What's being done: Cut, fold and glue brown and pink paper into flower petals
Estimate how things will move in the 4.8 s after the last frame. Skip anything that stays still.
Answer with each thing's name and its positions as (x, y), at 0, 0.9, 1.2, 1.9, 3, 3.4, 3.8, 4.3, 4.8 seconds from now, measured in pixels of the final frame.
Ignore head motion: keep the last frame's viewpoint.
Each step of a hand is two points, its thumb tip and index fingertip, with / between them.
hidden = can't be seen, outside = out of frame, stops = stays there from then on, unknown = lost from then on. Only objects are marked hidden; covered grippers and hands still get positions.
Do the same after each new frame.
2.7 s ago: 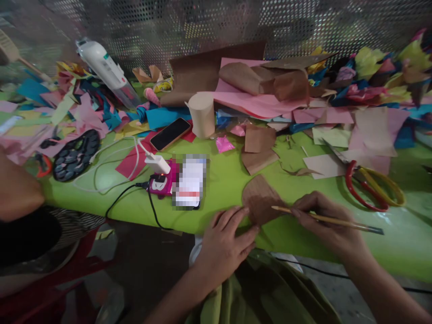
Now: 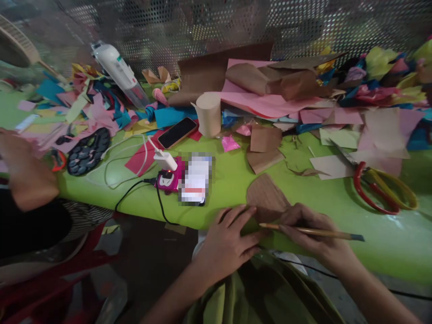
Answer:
yellow wooden pencil: (312, 231) (320, 177) (284, 156) (259, 144) stops
brown paper petal piece: (267, 199) (267, 200) (265, 198) (261, 197) (311, 126) (295, 135) (300, 145) (306, 140) (310, 143)
left hand: (260, 248)/(265, 235) (259, 201)/(252, 181) (260, 201)/(248, 182) (260, 197)/(253, 180) (310, 144)/(293, 137) (297, 136)/(288, 133) (301, 150)/(294, 139) (300, 146)/(293, 143) (307, 134)/(303, 143)
right hand: (279, 224)/(288, 233) (299, 164)/(284, 158) (301, 153)/(278, 138) (278, 172)/(263, 165) (343, 134)/(332, 135) (313, 155)/(308, 144) (329, 153)/(307, 147) (322, 147)/(312, 148) (329, 140)/(325, 150)

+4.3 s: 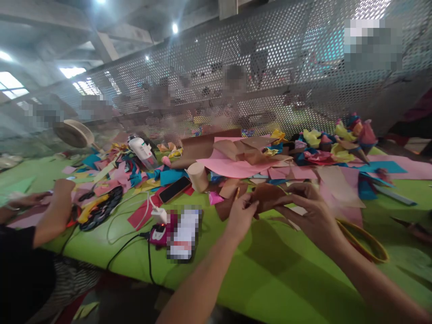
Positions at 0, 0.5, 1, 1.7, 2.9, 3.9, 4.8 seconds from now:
brown paper petal piece: (269, 197) (270, 200) (273, 196) (282, 201) (278, 198) (273, 203) (274, 200)
left hand: (265, 201)/(264, 198) (262, 194)/(270, 198) (271, 201)/(272, 197) (273, 211)/(278, 194) (268, 205)/(273, 192) (267, 201)/(270, 198) (267, 201)/(269, 194)
right hand: (277, 203)/(274, 203) (279, 198)/(283, 205) (280, 198)/(285, 205) (284, 196)/(294, 203) (284, 194)/(280, 198) (279, 202)/(276, 209) (282, 197)/(281, 204)

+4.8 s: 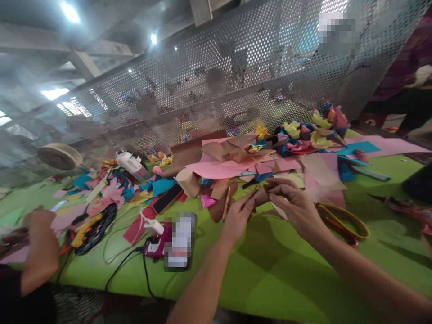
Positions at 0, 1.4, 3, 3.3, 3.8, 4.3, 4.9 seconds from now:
left hand: (254, 198)/(257, 191) (249, 194)/(254, 190) (252, 197)/(254, 193) (247, 193)/(251, 193) (244, 192)/(244, 202) (252, 197)/(250, 197) (247, 197)/(251, 200)

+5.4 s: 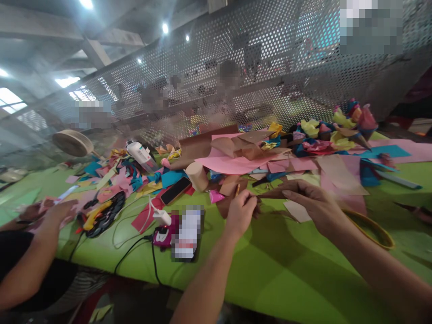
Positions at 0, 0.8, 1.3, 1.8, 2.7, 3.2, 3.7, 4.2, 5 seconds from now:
left hand: (256, 198)/(255, 204) (262, 199)/(258, 204) (261, 199)/(259, 205) (260, 193)/(265, 205) (269, 201)/(268, 214) (265, 200)/(264, 210) (268, 197)/(268, 211) (272, 198)/(266, 213) (270, 206)/(268, 210)
right hand: (280, 190)/(278, 193) (279, 192)/(274, 193) (278, 192)/(275, 193) (278, 192)/(276, 194) (272, 198)/(272, 203) (275, 194)/(274, 197) (277, 193)/(276, 198) (279, 192)/(278, 196) (273, 197)/(278, 201)

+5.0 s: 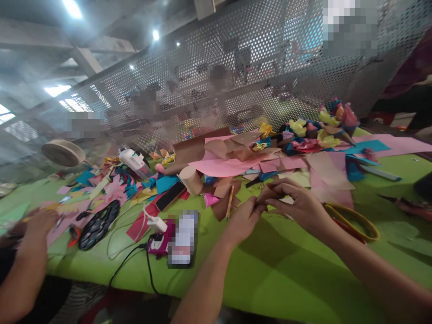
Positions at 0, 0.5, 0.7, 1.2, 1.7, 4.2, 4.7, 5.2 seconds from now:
left hand: (263, 207)/(262, 211) (261, 204)/(262, 204) (262, 206)/(264, 203) (256, 199)/(256, 207) (259, 199)/(256, 189) (247, 193)/(254, 205) (251, 193)/(250, 207) (259, 199)/(257, 211)
right hand: (265, 198)/(270, 201) (271, 194)/(272, 195) (270, 193)/(274, 197) (274, 186)/(278, 192) (275, 186)/(275, 191) unknown

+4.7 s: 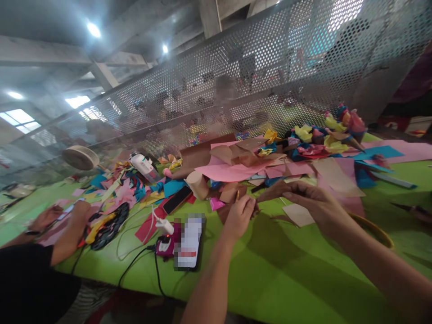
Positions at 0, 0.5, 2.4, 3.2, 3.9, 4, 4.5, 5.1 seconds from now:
brown paper petal piece: (270, 193) (271, 196) (271, 193) (267, 196) (266, 197) (264, 200) (265, 196) (270, 198)
left hand: (257, 197)/(256, 212) (265, 204)/(263, 216) (258, 202)/(263, 205) (254, 194)/(264, 194) (257, 196)/(264, 206) (255, 197)/(258, 205) (265, 203)/(266, 204) (269, 207)/(270, 200)

